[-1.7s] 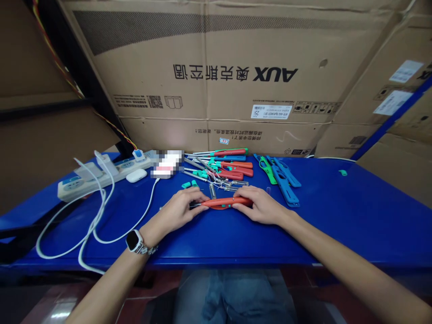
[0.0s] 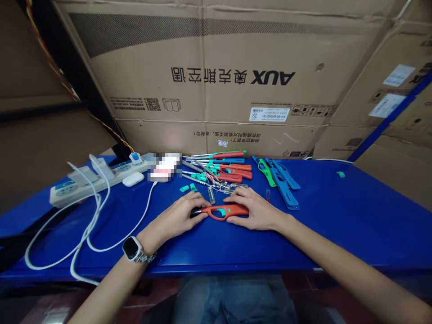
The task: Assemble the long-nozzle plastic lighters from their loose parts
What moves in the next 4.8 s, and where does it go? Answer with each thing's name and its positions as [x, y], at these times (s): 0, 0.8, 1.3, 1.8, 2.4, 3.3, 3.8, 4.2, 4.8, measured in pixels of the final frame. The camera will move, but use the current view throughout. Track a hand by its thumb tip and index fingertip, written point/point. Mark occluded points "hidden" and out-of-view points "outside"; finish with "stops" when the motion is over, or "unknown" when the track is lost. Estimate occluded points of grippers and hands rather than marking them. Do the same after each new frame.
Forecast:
orange lighter casing half: [227, 210] [227, 211] [227, 198] [226, 199] [227, 199] [227, 207] stops
left hand: [208, 214]/[213, 210] [209, 214]/[210, 214] [214, 217]/[219, 208] [215, 220]/[219, 212] [211, 219]/[216, 213] [206, 215]/[205, 218] [207, 216]/[207, 218] stops
right hand: [227, 220]/[224, 206] [224, 227]/[228, 211] [227, 205]/[226, 195] [226, 206]/[222, 197] [224, 206]/[222, 196] [228, 218]/[224, 205] [228, 220]/[224, 207] [229, 218]/[224, 206] [229, 216]/[224, 204]

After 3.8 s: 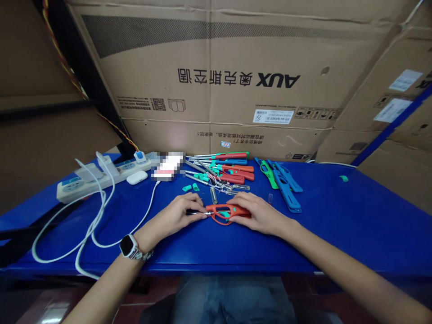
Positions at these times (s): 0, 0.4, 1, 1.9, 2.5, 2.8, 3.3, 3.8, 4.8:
orange long-nozzle lighter: [221, 216] [222, 215] [222, 216] [221, 215] [222, 214] [223, 213] [222, 214] [222, 213] [222, 203]
left hand: [210, 216]/[209, 218] [209, 217]/[209, 218] [211, 216]/[211, 216] [209, 217]/[209, 213] [210, 214]/[210, 213] [212, 213]/[210, 213] [211, 214]/[210, 213] [210, 214]/[212, 209] [210, 198]/[210, 196]
right hand: [231, 220]/[226, 208] [231, 219]/[227, 207] [231, 217]/[226, 205] [230, 224]/[224, 210] [231, 222]/[227, 210] [231, 222]/[225, 208] [231, 221]/[226, 207] [231, 221]/[227, 210] [231, 209]/[239, 213]

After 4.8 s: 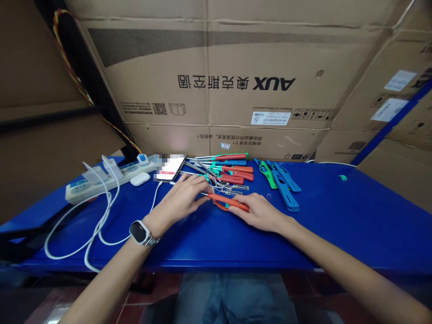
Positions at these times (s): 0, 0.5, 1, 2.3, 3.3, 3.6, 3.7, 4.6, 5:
orange long-nozzle lighter: [221, 202] [227, 194] [231, 200] [234, 212] [233, 197] [236, 197] [237, 198] [221, 179] [223, 210]
orange lighter casing half: [230, 203] [234, 202] [238, 211] [244, 226] [240, 212] [243, 213] [244, 214] [226, 184] [232, 210]
green nozzle collar: [197, 188] [197, 188] [203, 182] [201, 165] [224, 176] [230, 181] [231, 181] [214, 170] hidden
left hand: [211, 198]/[210, 195] [196, 170]/[200, 163] [203, 188]/[205, 186] [200, 152]/[205, 163] [230, 169]/[232, 176] [234, 176]/[239, 180] [234, 176]/[238, 181] [216, 164]/[220, 167] [213, 201]/[204, 208]
right hand: [230, 208]/[239, 212] [217, 186]/[218, 192] [224, 191]/[219, 185] [223, 194]/[224, 202] [232, 177]/[224, 191] [237, 169]/[218, 188] [235, 169]/[218, 189] [226, 185]/[227, 194] [231, 216]/[234, 209]

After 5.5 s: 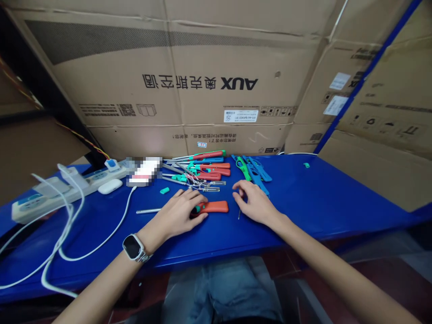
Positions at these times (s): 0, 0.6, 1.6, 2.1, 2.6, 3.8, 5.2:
orange long-nozzle lighter: [201, 208] [202, 212] [182, 215] [183, 208] [187, 204] [189, 205] [193, 205]
orange lighter casing half: [211, 207] [210, 210] [196, 213] [195, 205] [199, 203] [200, 205] [202, 202]
small purple-handled screwdriver: [241, 193] [231, 191] [187, 176] [204, 167] [220, 170] [227, 168] [222, 173]
left hand: [206, 213]/[207, 206] [216, 205]/[211, 211] [180, 223]/[178, 223] [182, 216]/[178, 216] [183, 209]/[179, 210] [208, 191]/[208, 193] [213, 204]/[212, 200]
right hand: [233, 195]/[231, 191] [226, 192]/[228, 183] [177, 184]/[184, 183] [194, 172]/[201, 172] [210, 173]/[216, 175] [219, 170]/[224, 171] [212, 179]/[213, 175]

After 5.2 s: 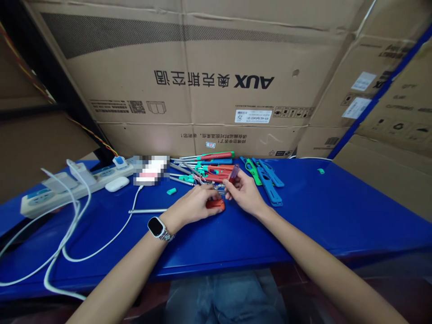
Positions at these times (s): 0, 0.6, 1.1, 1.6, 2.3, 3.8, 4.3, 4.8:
small purple-handled screwdriver: [234, 176] [232, 175] [231, 175] [230, 174] [226, 178] [224, 181] [227, 178] [224, 180]
left hand: [222, 208]/[221, 203] [223, 208]/[220, 203] [223, 208]/[220, 203] [222, 209]/[220, 204] [220, 195]/[222, 190] [227, 171]/[237, 168] [229, 171]/[234, 173] [233, 170]/[227, 172]
right hand: [222, 181]/[223, 178] [221, 182]/[223, 178] [221, 181]/[222, 177] [219, 181]/[220, 176] [217, 184]/[215, 179] [221, 185]/[225, 189] [221, 184]/[221, 183] [214, 183]/[227, 185]

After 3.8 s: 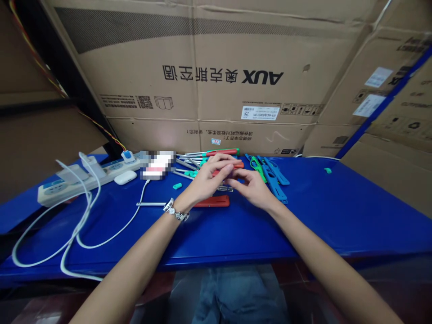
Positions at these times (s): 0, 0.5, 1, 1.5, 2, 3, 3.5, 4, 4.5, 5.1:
left hand: [234, 167]/[243, 164] [235, 168]/[240, 169] [239, 166]/[233, 169] [240, 169]/[233, 166] [239, 169]/[240, 163] [224, 206]/[223, 197] [226, 207]/[225, 199] [227, 207]/[222, 200] stops
right hand: [227, 181]/[230, 186] [227, 179]/[226, 179] [220, 178]/[232, 182] [222, 179]/[235, 182] [228, 178]/[229, 183] [222, 177]/[236, 177] [231, 170]/[218, 168] [227, 171]/[233, 174] [227, 176]/[223, 170] [222, 175]/[232, 175]

